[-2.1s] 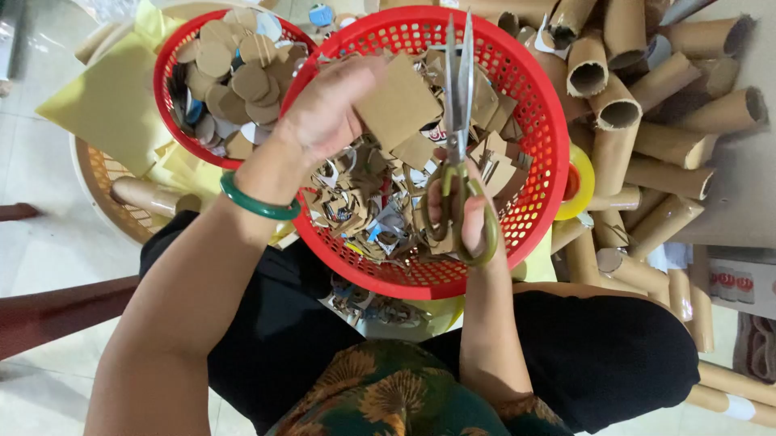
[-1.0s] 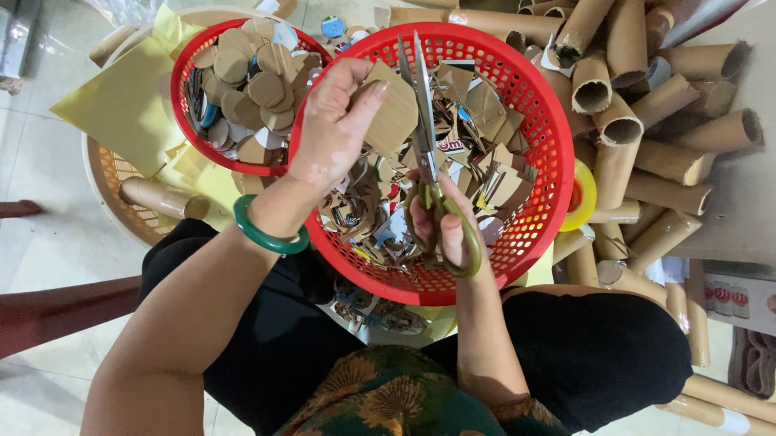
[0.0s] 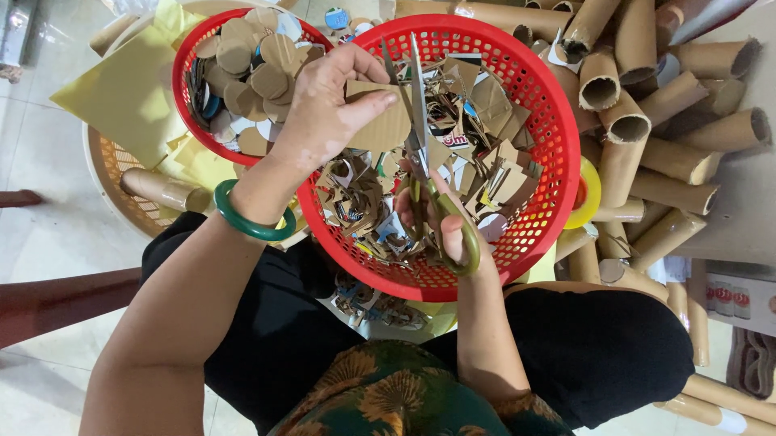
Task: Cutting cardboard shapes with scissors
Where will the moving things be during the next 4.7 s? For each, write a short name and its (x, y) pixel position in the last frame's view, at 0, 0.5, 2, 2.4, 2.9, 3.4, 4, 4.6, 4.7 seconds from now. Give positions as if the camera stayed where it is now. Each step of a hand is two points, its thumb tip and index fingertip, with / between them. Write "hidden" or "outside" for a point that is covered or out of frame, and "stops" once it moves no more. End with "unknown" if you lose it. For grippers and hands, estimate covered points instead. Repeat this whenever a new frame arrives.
left hand: (391, 96)/(379, 78) (399, 113)/(392, 80) (390, 121)/(388, 94) (371, 93)/(359, 79) (395, 123)/(396, 92) (379, 131)/(389, 105) (371, 116)/(378, 87) (373, 125)/(382, 101) (367, 116)/(374, 97)
right hand: (464, 224)/(404, 164) (466, 215)/(410, 159) (472, 224)/(408, 171) (453, 218)/(402, 180) (468, 219)/(403, 170) (465, 231)/(399, 174) (461, 221)/(403, 179) stops

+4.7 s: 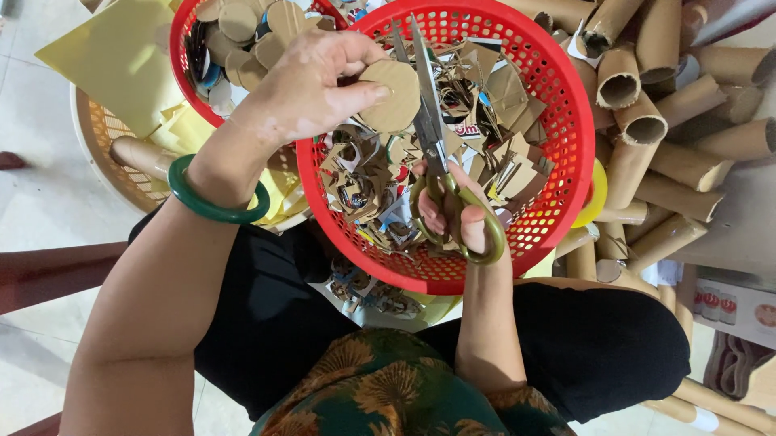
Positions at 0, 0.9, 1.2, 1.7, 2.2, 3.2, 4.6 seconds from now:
olive-handled scissors: (436, 149) (430, 154) (432, 152) (485, 122) (530, 135) (475, 139) (444, 146)
brown cardboard piece: (388, 96) (381, 115) (379, 97) hidden hidden hidden hidden
brown cardboard piece: hidden hidden hidden (439, 138) (449, 139) (435, 78) (400, 89)
left hand: (383, 95)/(391, 74) (382, 93)/(379, 84) (378, 83)/(368, 71) (272, 12)/(290, 19) (437, 143)/(429, 149) (428, 80)/(437, 59) (404, 93)/(400, 68)
right hand: (483, 213)/(415, 169) (480, 220)/(412, 166) (470, 204)/(414, 169) (512, 162)/(460, 138) (554, 183)/(501, 143) (509, 211)/(453, 134) (474, 209)/(422, 165)

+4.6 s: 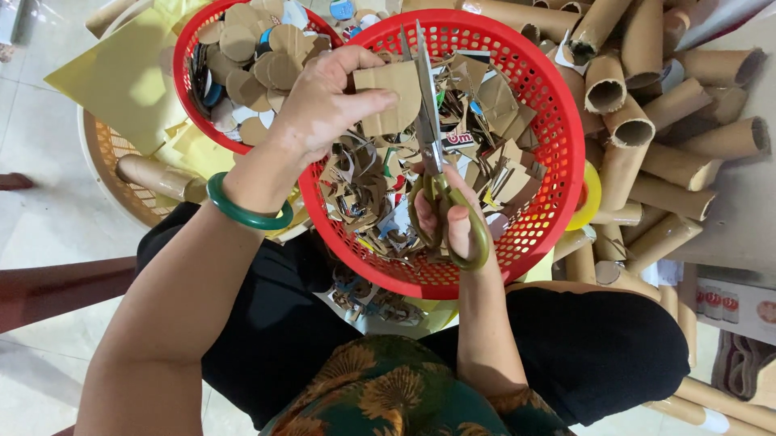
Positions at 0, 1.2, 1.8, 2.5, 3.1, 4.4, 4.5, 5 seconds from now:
brown cardboard piece: (388, 98) (384, 108) (370, 75) (375, 90) (377, 91) (379, 113) stops
left hand: (394, 101)/(390, 77) (389, 118)/(394, 94) (376, 79)/(382, 60) (387, 95)/(399, 66) (388, 107)/(398, 75) (381, 124)/(396, 100) (378, 118)/(393, 97) (379, 124)/(391, 110)
right hand: (464, 213)/(415, 171) (470, 217)/(406, 159) (470, 211)/(405, 154) (452, 210)/(406, 162) (459, 213)/(406, 164) (474, 221)/(408, 171) stops

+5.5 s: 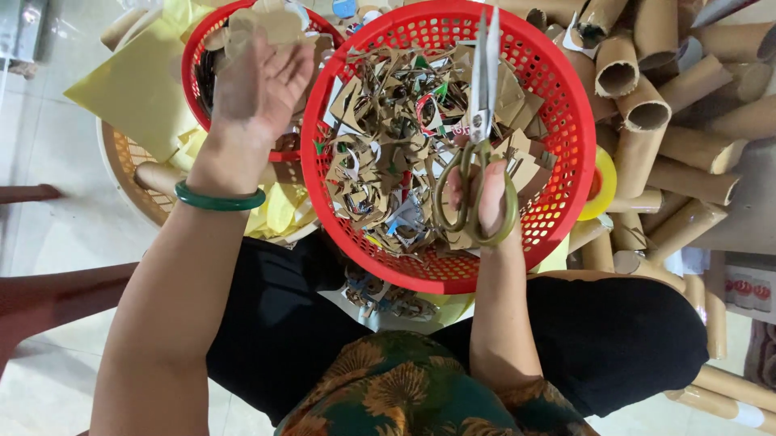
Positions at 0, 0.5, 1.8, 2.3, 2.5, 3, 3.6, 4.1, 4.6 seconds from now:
olive-handled scissors: (480, 125) (507, 145) (518, 148) (511, 153) (507, 155) (486, 157) (491, 157) (491, 153) (485, 160)
brown cardboard piece: hidden hidden hidden hidden (416, 113) (392, 109) (414, 102) (423, 96) (389, 176)
left hand: (266, 23)/(289, 18) (422, 177)/(420, 179) (393, 143)/(375, 125) (414, 154)/(416, 147) (409, 123)/(400, 117) (381, 109)/(371, 96) (398, 98)/(388, 87) (392, 83)/(402, 67) (386, 159)/(381, 164)
right hand: (503, 160)/(453, 144) (501, 168)/(485, 153) (505, 180)/(502, 162) (498, 185)/(497, 164) (492, 186)/(493, 167) (477, 187)/(474, 165) (483, 191)/(468, 166) (502, 205)/(474, 159) (478, 206)/(467, 164)

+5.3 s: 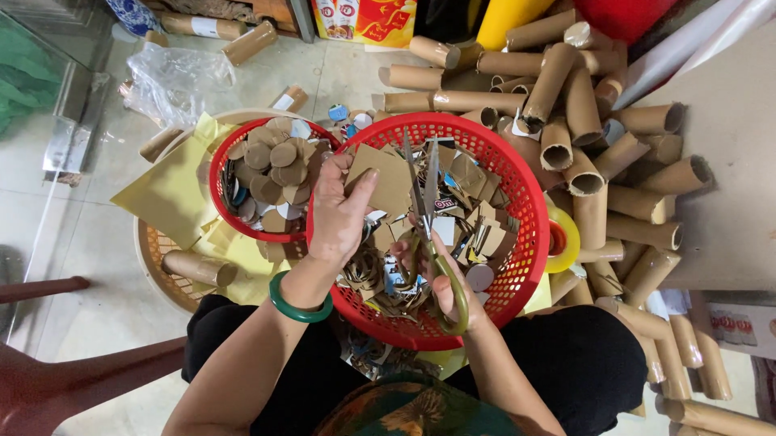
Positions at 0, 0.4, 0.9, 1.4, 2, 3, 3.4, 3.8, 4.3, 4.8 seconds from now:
brown cardboard piece: (380, 180) (389, 184) (383, 185) (389, 203) (386, 191) (379, 190) (378, 193) (374, 184) (383, 187) (380, 192)
left hand: (372, 178)/(363, 165) (385, 180)/(375, 168) (375, 181)/(364, 167) (390, 196)/(388, 175) (391, 188)/(384, 162) (384, 184)/(368, 161) (390, 188)/(378, 164) (382, 173)/(369, 158) (392, 193)/(391, 175) (390, 203)/(395, 189)
right hand: (449, 287)/(412, 218) (440, 285)/(425, 214) (456, 282)/(416, 235) (475, 280)/(413, 237) (456, 284)/(411, 228) (461, 275)/(410, 237) (465, 276)/(409, 235) (451, 272)/(405, 238) (461, 269)/(408, 233) (464, 276)/(407, 233)

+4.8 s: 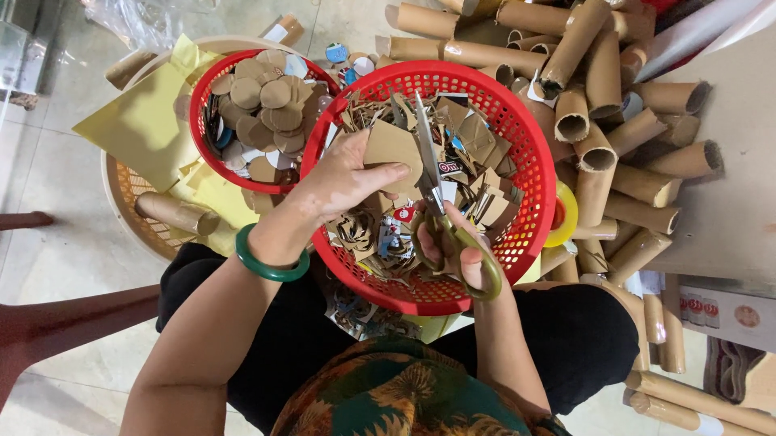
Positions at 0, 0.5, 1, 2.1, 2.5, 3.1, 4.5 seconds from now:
olive-handled scissors: (435, 196) (434, 196) (429, 200) (427, 197) (430, 195) (431, 197) (447, 181)
brown cardboard piece: (393, 156) (383, 151) (376, 153) (389, 170) (382, 155) (384, 160) (380, 133)
left hand: (403, 170)/(409, 154) (391, 161)/(400, 136) (379, 165)/(386, 148) (400, 177)/(399, 169) (387, 163)/(393, 142) (386, 163)/(394, 150) (364, 130)/(363, 122)
right hand: (484, 259)/(418, 204) (483, 260)/(418, 210) (468, 256)/(414, 221) (477, 257)/(411, 207) (472, 253)/(415, 209) (480, 254)/(414, 212) (473, 226)/(428, 203)

